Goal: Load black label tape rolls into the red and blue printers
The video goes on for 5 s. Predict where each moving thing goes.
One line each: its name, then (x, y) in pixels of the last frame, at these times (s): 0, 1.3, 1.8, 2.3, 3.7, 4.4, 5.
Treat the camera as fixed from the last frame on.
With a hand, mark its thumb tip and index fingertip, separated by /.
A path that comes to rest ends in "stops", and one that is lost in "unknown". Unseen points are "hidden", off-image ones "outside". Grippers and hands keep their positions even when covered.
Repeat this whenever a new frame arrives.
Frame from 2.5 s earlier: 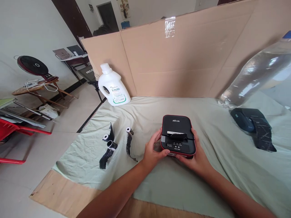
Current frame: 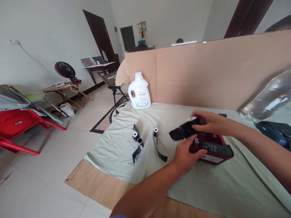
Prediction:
red and black label printer: (213, 147) (210, 137) (209, 140) (210, 140) (213, 135) (211, 138) (209, 139)
black label tape roll: (191, 124) (144, 120) stops
black label tape roll: (156, 133) (156, 133) (155, 134) (214, 126) (213, 146) (217, 151) (214, 151)
left hand: (207, 152)/(198, 136) (196, 142)/(195, 131) (207, 153)/(198, 134) (201, 149)/(197, 136) (203, 158)/(215, 154) (206, 158)/(218, 157) (207, 154)/(201, 138)
right hand: (192, 126)/(191, 123) (141, 111)/(141, 105) (157, 135)/(154, 132) (220, 127)/(211, 121) (217, 132)/(215, 137) (226, 137)/(221, 134) (224, 141)/(219, 127)

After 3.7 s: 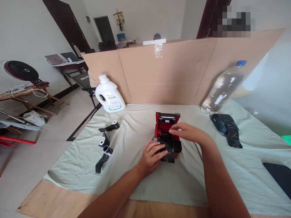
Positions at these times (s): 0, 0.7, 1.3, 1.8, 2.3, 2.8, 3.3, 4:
black label tape roll: (115, 125) (115, 125) (115, 125) (120, 133) (126, 144) (120, 151) (122, 152) hidden
left hand: (159, 156)/(167, 152) (160, 157)/(169, 155) (164, 152)/(160, 138) (122, 122)/(119, 116) (126, 144)/(130, 144) (115, 152)/(123, 149) (124, 154)/(126, 145) (130, 150)/(125, 133)
right hand: (170, 131)/(170, 135) (179, 135)/(177, 131) (178, 137)/(178, 125) (178, 137)/(176, 125) stops

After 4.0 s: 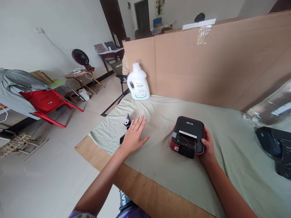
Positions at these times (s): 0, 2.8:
red and black label printer: (188, 137) (141, 105)
left hand: (149, 136)/(147, 120) (161, 163)/(170, 154)

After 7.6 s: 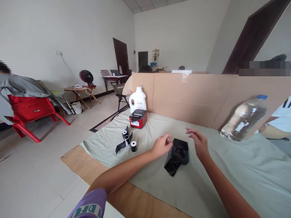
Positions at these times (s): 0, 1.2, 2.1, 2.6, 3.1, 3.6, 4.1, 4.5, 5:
right hand: (193, 134)/(189, 134) (186, 145)/(188, 137) (188, 150)/(186, 141) (188, 150)/(186, 142) (187, 144)/(186, 140) (187, 144)/(186, 142) (180, 152)/(180, 145) (164, 175)/(159, 160) (158, 167)/(158, 162)

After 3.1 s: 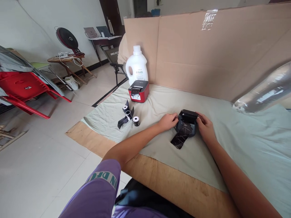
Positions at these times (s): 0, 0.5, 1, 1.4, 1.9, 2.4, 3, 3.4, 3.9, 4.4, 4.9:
black label tape roll: (182, 134) (182, 134) (182, 134) (182, 134) hidden hidden (189, 122) (189, 115) (186, 106) (191, 100) (188, 99)
left hand: (177, 119)/(177, 120) (177, 119)/(178, 121) (275, 122)/(260, 127) (246, 124)/(239, 126) (213, 116)/(215, 116) (202, 106)/(205, 105) (176, 107)/(177, 108) (177, 108)/(178, 109) (187, 95)/(188, 94) (190, 106)/(196, 100) (192, 101)/(191, 98)
right hand: (196, 117)/(194, 113) (196, 116)/(194, 115) (189, 126)/(189, 119) (172, 151)/(166, 136) (165, 142)/(165, 137) (162, 137)/(163, 131) (189, 122)/(188, 117) (195, 117)/(192, 113) (187, 107)/(188, 105) (200, 93)/(194, 99) (196, 98)/(193, 99)

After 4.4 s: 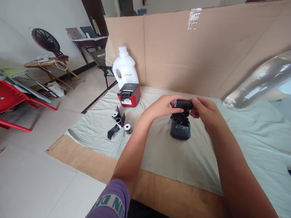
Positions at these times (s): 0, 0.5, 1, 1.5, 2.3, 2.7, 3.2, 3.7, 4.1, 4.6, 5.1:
black label tape roll: (128, 128) (128, 128) (128, 128) (128, 128) (129, 125) (160, 120) (183, 106) (228, 106) (216, 111) (206, 122) (203, 122)
black label tape roll: (183, 105) (179, 104) (156, 100) (136, 107) (135, 112) stops
left hand: (182, 110)/(187, 103) (183, 107)/(182, 102) (156, 97)/(155, 93) (86, 78)/(92, 84) (90, 69)/(97, 78) (131, 67)/(134, 75) (168, 83)/(167, 89) (186, 93)/(183, 103) (190, 97)/(189, 107) (187, 89)/(186, 103) (171, 76)/(173, 92)
right hand: (191, 97)/(185, 103) (187, 102)/(184, 103) (156, 105)/(156, 101) (135, 110)/(136, 107) (129, 130)/(130, 128) (163, 125)/(161, 123) (186, 108)/(182, 105) (238, 94)/(228, 101) (223, 104)/(222, 102) (205, 109)/(202, 114) (199, 109)/(196, 115)

